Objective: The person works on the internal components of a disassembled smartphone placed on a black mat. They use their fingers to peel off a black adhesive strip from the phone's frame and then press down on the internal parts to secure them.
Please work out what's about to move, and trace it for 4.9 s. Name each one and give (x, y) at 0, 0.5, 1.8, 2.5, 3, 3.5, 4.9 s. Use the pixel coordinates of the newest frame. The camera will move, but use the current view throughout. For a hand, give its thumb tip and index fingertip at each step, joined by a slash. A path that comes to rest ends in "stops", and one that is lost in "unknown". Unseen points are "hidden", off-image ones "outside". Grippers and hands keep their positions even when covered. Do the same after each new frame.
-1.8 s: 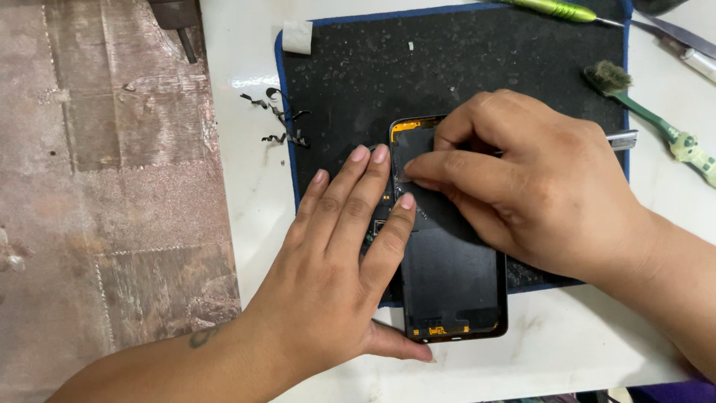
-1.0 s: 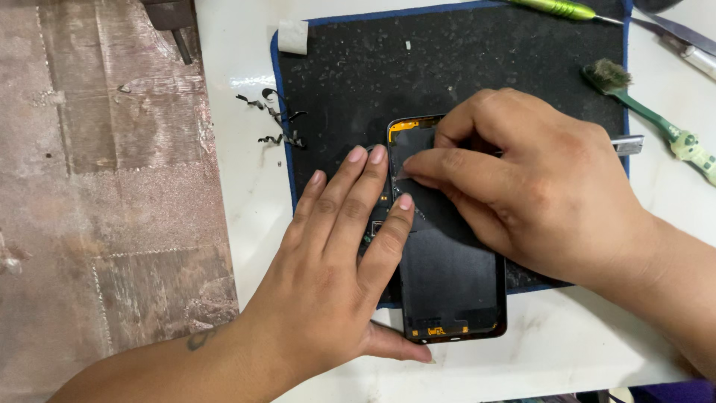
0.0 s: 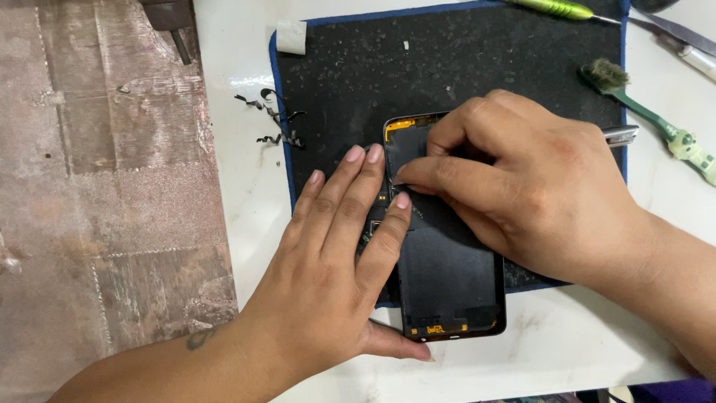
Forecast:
silver utility knife: (515, 159) (515, 160) (512, 161) (509, 157) (508, 157) (494, 185) (518, 190)
left hand: (432, 368)/(404, 204) (431, 366)/(403, 202) (431, 366)/(406, 204) (429, 368)/(412, 218) (426, 371)/(406, 220) (426, 369)/(403, 224) (424, 368)/(403, 228)
right hand: (436, 188)/(412, 171) (444, 183)/(410, 165) (448, 185)/(409, 168) (442, 192)/(406, 172) (426, 204)/(417, 161) (413, 209)/(403, 186) (477, 237)/(433, 206)

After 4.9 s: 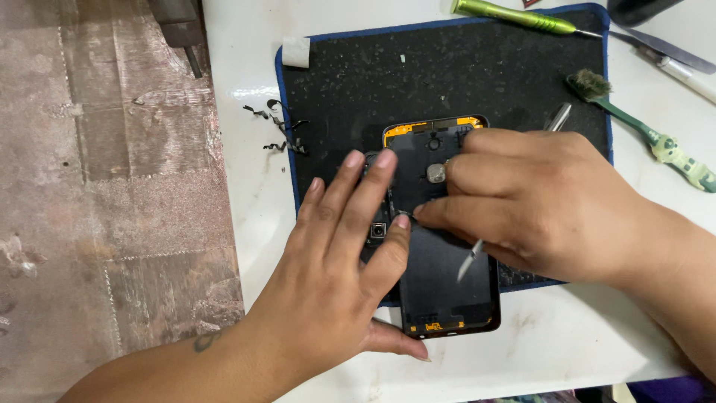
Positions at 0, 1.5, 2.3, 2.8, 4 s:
silver utility knife: (512, 193) (501, 162) stops
left hand: (424, 369)/(402, 231) (432, 364)/(404, 201) stops
right hand: (474, 239)/(430, 210) (424, 185)/(407, 167) (421, 188)/(404, 171) stops

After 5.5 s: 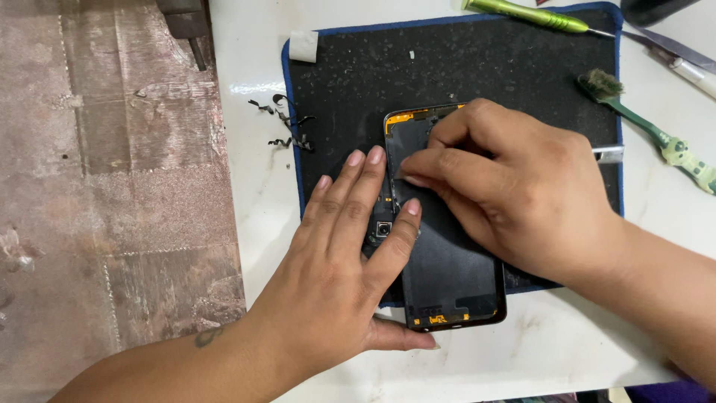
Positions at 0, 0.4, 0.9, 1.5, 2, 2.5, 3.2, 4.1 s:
silver utility knife: (509, 165) (508, 165) (509, 167) (508, 166) (531, 206) (539, 174) (504, 183) (507, 178)
black phone back housing: (445, 217) (445, 218) (444, 217) (445, 219) (444, 236) (444, 236) (442, 224) (445, 221)
left hand: (436, 358)/(423, 201) (436, 361)/(421, 202) (437, 362)/(419, 204) (432, 365)/(418, 202) (399, 278)/(373, 217) (348, 207)/(314, 205) (412, 303)/(383, 138) (421, 305)/(378, 141)
right hand: (430, 184)/(414, 166) (428, 189)/(413, 171) (426, 188)/(415, 169) (431, 192)/(418, 178) (446, 222)/(422, 210) (457, 192)/(444, 172) (433, 204)/(413, 183) (436, 210)/(414, 190)

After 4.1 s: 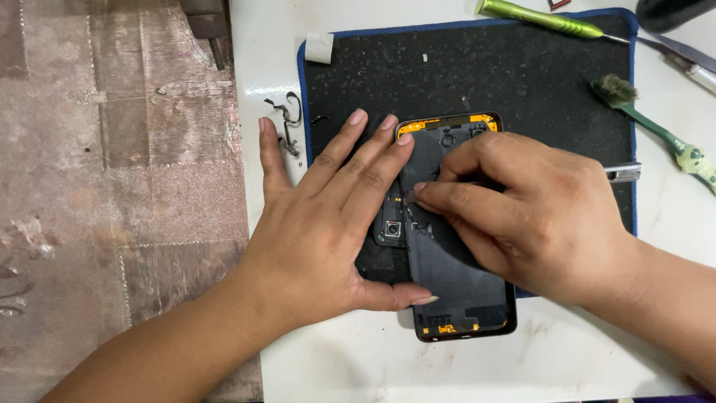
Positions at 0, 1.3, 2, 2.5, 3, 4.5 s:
right hand: (448, 215)/(426, 195) (448, 211)/(423, 192) (449, 209)/(424, 192) (445, 214)/(425, 196) (441, 211)/(426, 194) (430, 209)/(437, 203)

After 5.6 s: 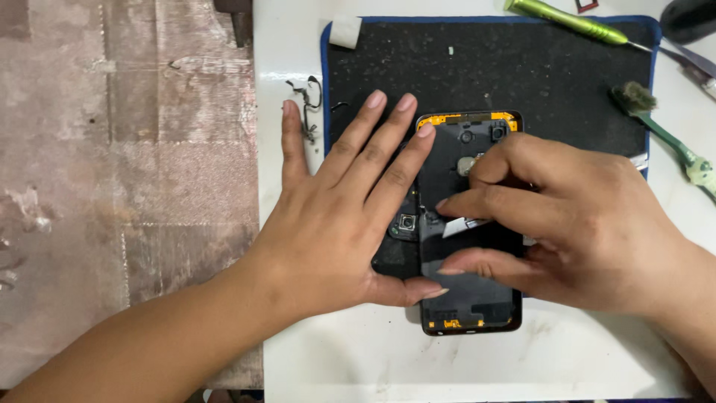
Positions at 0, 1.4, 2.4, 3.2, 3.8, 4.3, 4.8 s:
silver utility knife: (546, 195) (532, 231) (535, 191) stops
black adhesive strip: (432, 215) (432, 253) (438, 242) stops
left hand: (434, 302)/(416, 133) (426, 316)/(420, 138) (428, 303)/(416, 138) (427, 304)/(418, 138) stops
right hand: (458, 270)/(453, 209) (504, 282)/(465, 266) (461, 219)/(432, 191) (454, 209)/(439, 184) (451, 209)/(437, 187) (452, 213)/(435, 192) (454, 214)/(436, 193)

